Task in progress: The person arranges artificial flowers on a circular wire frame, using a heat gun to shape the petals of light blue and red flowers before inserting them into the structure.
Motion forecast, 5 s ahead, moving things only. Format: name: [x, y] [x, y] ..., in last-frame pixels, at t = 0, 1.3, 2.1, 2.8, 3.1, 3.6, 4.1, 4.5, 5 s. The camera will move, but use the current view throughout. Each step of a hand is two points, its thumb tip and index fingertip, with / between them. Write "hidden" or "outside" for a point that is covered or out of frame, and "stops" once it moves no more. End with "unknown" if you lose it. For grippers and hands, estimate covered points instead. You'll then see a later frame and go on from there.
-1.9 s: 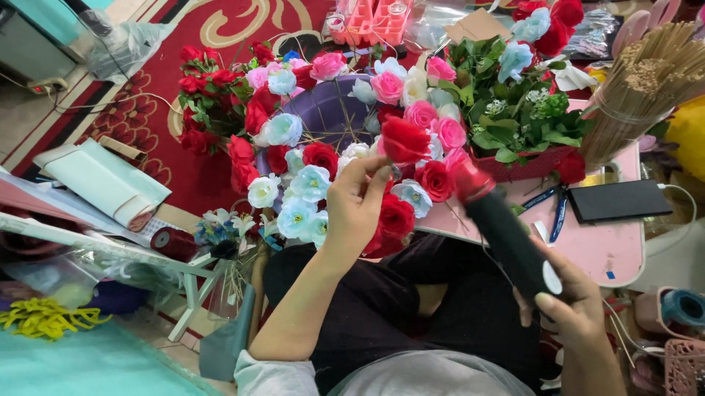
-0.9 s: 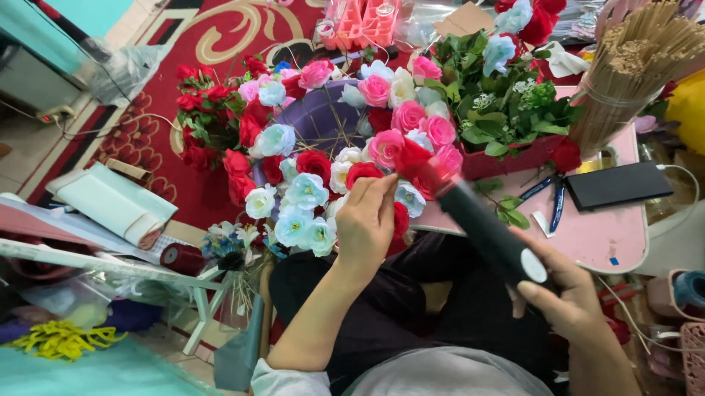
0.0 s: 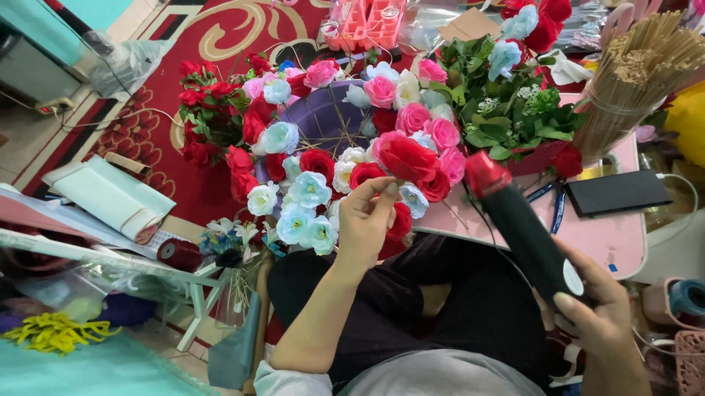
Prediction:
black and red heat gun: [523, 233] [500, 264] [512, 280] [537, 268] [504, 276] [464, 257] [468, 259] [463, 264] [465, 267]
red artificial rose: [409, 158] [407, 179] [395, 227] [392, 241] [388, 264] [370, 266] [358, 258] [357, 257] [365, 255]
left hand: [395, 187]/[401, 181] [383, 209]/[391, 202] [368, 227]/[377, 222] [363, 242]/[370, 225] [360, 264]/[365, 243] [340, 264]/[348, 254] [330, 253]/[338, 253] [330, 252]/[339, 253] [342, 257]/[355, 258]
right hand: [555, 296]/[554, 241] [539, 314]/[531, 259] [553, 333]/[546, 271] [570, 321]/[569, 264] [550, 328]/[537, 268] [507, 310]/[497, 252] [514, 311]/[502, 258] [509, 313]/[496, 259] [506, 317]/[495, 264]

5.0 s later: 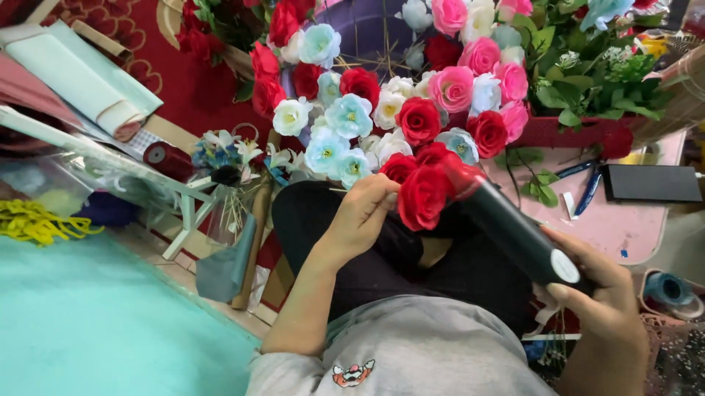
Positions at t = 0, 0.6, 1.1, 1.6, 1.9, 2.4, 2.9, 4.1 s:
black and red heat gun: [514, 229] [507, 248] [514, 234] [536, 225] [527, 201] [532, 189] [525, 207] [519, 189]
red artificial rose: [423, 198] [424, 211] [426, 215] [429, 156] [443, 117] [432, 94] [442, 104] [436, 110]
left hand: [398, 195]/[409, 199] [404, 205]/[404, 215] [402, 211]/[404, 223] [396, 156]/[412, 149] [414, 125]/[427, 115] [402, 98]/[410, 84] [407, 110]/[412, 96] [407, 102]/[423, 95]
right hand: [550, 285]/[547, 232] [549, 301]/[539, 243] [555, 294]/[551, 235] [578, 281]/[569, 220] [572, 253]/[560, 198] [582, 239]/[571, 186] [573, 256]/[558, 203] [551, 241]/[555, 187]

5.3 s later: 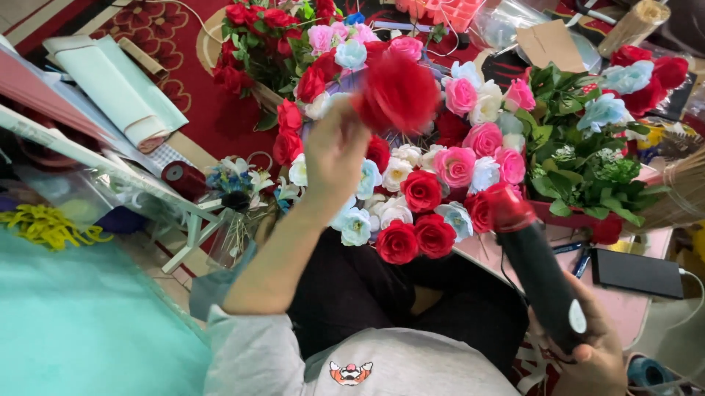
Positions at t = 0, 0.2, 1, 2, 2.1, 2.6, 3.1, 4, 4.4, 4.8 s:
black and red heat gun: [538, 270] [560, 264] [582, 237] [565, 240] [563, 238] [557, 236] [550, 230] [556, 234] [565, 237] [559, 235]
red artificial rose: [397, 93] [395, 13] [372, 9] [431, 146] [437, 141] [439, 115] [430, 147] [421, 153] stops
left hand: [372, 115]/[378, 104] [388, 44]/[392, 16] [394, 34]/[387, 20] [414, 143]/[418, 149] [416, 140]/[425, 146] [417, 122]/[427, 119] [406, 134]/[413, 147] [374, 122]/[376, 131] [379, 126]/[383, 97] [303, 91]/[278, 73]
right hand: [582, 350]/[563, 273] [600, 344]/[586, 270] [616, 307]/[608, 249] [600, 309]/[593, 255] [598, 306]/[588, 252] [595, 306]/[587, 249] [589, 294]/[579, 240] [591, 299]/[585, 246] [598, 284]/[599, 253] [546, 275]/[583, 242]

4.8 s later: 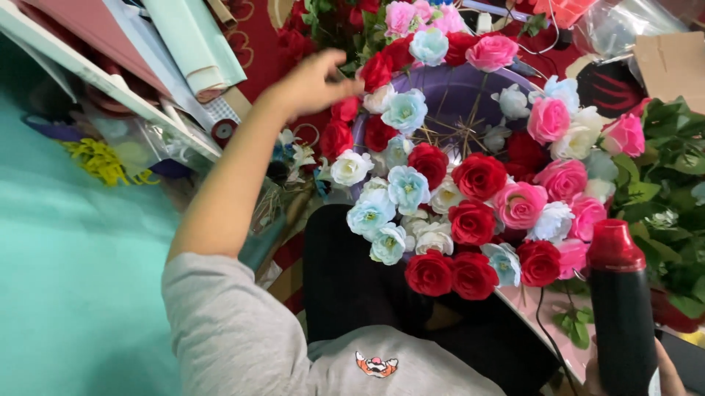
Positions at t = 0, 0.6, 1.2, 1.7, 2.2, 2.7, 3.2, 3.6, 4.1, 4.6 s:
black and red heat gun: [621, 308] [599, 309] [599, 320] [595, 318] [596, 318] [615, 336] [672, 372] [674, 370] [682, 372] [695, 378]
red artificial rose: [345, 108] [327, 99] [453, 152] [453, 165] [452, 174] hidden hidden hidden hidden hidden
left hand: [367, 83]/[344, 55] [345, 125]/[336, 69] [450, 175]/[459, 141] [442, 188]/[468, 148] [457, 212]/[476, 151] [569, 193]/[580, 183] [679, 159]/outside [690, 161]/outside outside [650, 148]/[691, 142]
right hand: [590, 347]/[650, 327] outside/[624, 322] outside/[631, 338] outside/[622, 333] outside/[625, 337] outside/[641, 353] outside/[681, 391] outside/[683, 391] outside/[689, 388] outside/[681, 391]

